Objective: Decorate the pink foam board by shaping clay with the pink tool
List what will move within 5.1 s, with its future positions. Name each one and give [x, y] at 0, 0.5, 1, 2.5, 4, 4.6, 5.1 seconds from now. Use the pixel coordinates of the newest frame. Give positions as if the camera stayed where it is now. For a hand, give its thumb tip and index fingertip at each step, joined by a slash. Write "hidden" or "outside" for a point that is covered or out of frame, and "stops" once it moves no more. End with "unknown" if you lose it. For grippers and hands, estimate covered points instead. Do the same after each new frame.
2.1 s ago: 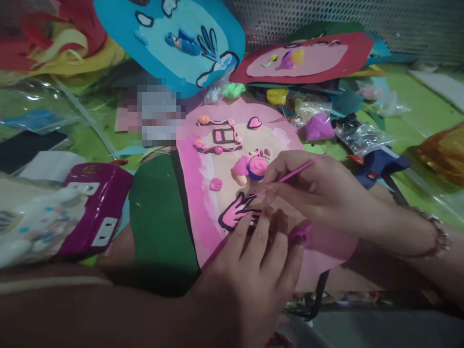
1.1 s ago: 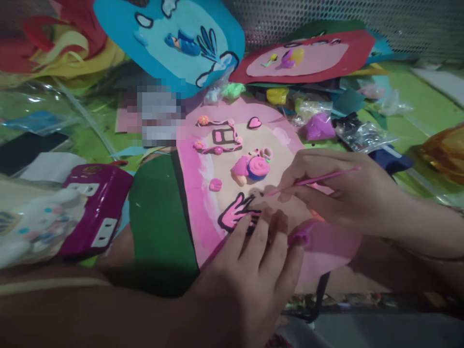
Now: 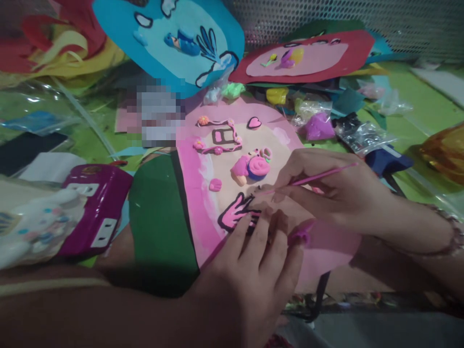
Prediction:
thin pink sculpting tool: [310, 180] [305, 180] [300, 179] [296, 227] [304, 236] [292, 233] [296, 237]
right hand: [290, 183]/[281, 193] [281, 190]/[277, 196] [279, 181]/[269, 188] [279, 218]/[249, 199] [284, 224]/[273, 216] [281, 222]/[273, 212] [278, 219]/[264, 208]

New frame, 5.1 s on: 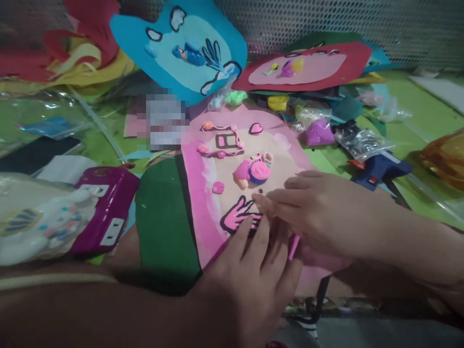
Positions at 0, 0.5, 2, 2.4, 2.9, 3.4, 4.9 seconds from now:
left hand: [294, 306]/[298, 250] [291, 292]/[297, 248] [292, 306]/[296, 249] [292, 308]/[296, 252] [291, 306]/[298, 247] stops
right hand: [279, 222]/[265, 211] [281, 224]/[281, 217] [279, 221]/[257, 205] [280, 230]/[252, 204] [280, 222]/[254, 202] [280, 232]/[258, 210] unknown

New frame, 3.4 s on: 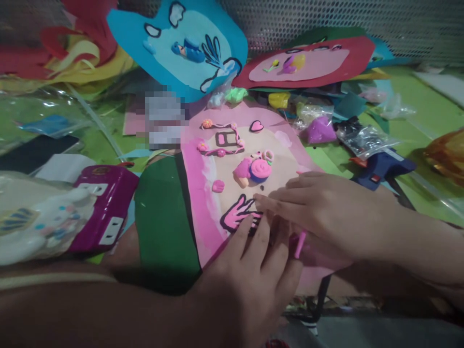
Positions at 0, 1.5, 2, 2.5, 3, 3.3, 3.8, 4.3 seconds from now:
thin pink sculpting tool: [302, 239] hidden [293, 226] [299, 226] [318, 188] [317, 187] [308, 196] [311, 199]
left hand: [294, 302]/[299, 245] [292, 302]/[301, 246] [292, 296]/[300, 242] [290, 300]/[300, 242] [294, 292]/[302, 241] [294, 305]/[301, 243] [292, 289]/[302, 241] [292, 291]/[301, 240]

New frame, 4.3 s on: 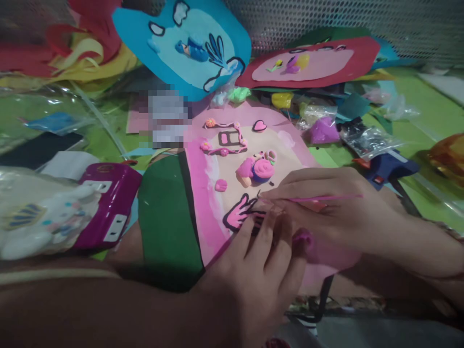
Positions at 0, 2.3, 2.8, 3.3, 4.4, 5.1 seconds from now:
thin pink sculpting tool: [315, 199] [325, 223] [300, 229] [336, 160] [357, 134] [315, 258]
left hand: [294, 291]/[303, 240] [295, 300]/[304, 242] [291, 295]/[304, 240] [287, 307]/[301, 246] [306, 314]/[320, 273] [304, 304]/[320, 270]
right hand: [282, 199]/[263, 201] [306, 204]/[282, 208] [287, 205]/[279, 204] [319, 158]/[323, 154] [331, 143]/[332, 158] [289, 236]/[266, 228]

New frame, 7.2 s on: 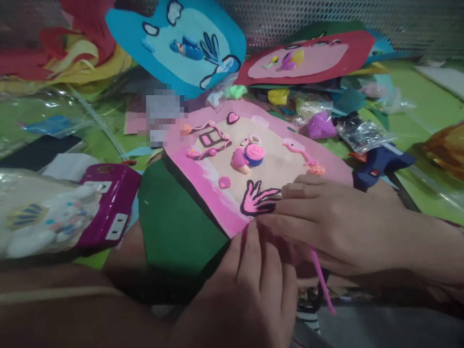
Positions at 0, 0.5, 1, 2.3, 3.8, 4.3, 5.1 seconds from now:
thin pink sculpting tool: [317, 263] [313, 266] [307, 259] [323, 198] [318, 191] [321, 192] [352, 169]
left hand: [290, 302]/[285, 251] [289, 297]/[289, 253] [283, 289]/[293, 252] [281, 278]/[292, 250] [277, 275]/[291, 247] [278, 276]/[291, 248] [283, 260]/[291, 248]
right hand: [282, 244]/[274, 234] [280, 236]/[263, 229] [279, 238]/[253, 222] [290, 206]/[287, 213] [288, 210]/[292, 223] [287, 209]/[290, 222] [298, 188]/[300, 190]

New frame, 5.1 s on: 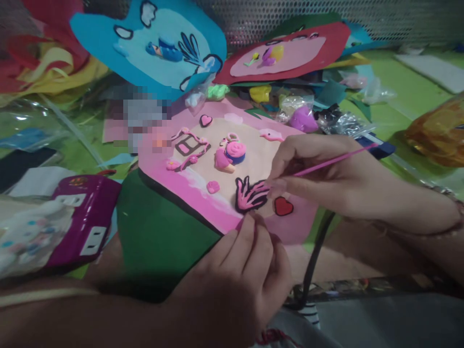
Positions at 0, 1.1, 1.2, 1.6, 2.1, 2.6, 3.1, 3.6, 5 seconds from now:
thin pink sculpting tool: [325, 164] [304, 180] [305, 185] [306, 191] [306, 193] [324, 193] [317, 194] [311, 195] [308, 193]
left hand: [267, 261]/[277, 247] [258, 272]/[264, 227] [257, 269]/[264, 228] [256, 266]/[262, 228] [256, 262]/[264, 228] [256, 263]/[263, 231] [254, 266]/[261, 237] [260, 262]/[264, 235] [259, 260]/[265, 234]
right hand: [276, 187]/[277, 189] [279, 197]/[277, 194] [278, 198]/[279, 198] [280, 201]/[278, 208] [287, 200]/[282, 208] [291, 200]/[286, 207] [285, 197]/[282, 205] [282, 199]/[277, 208] [285, 198]/[283, 205]

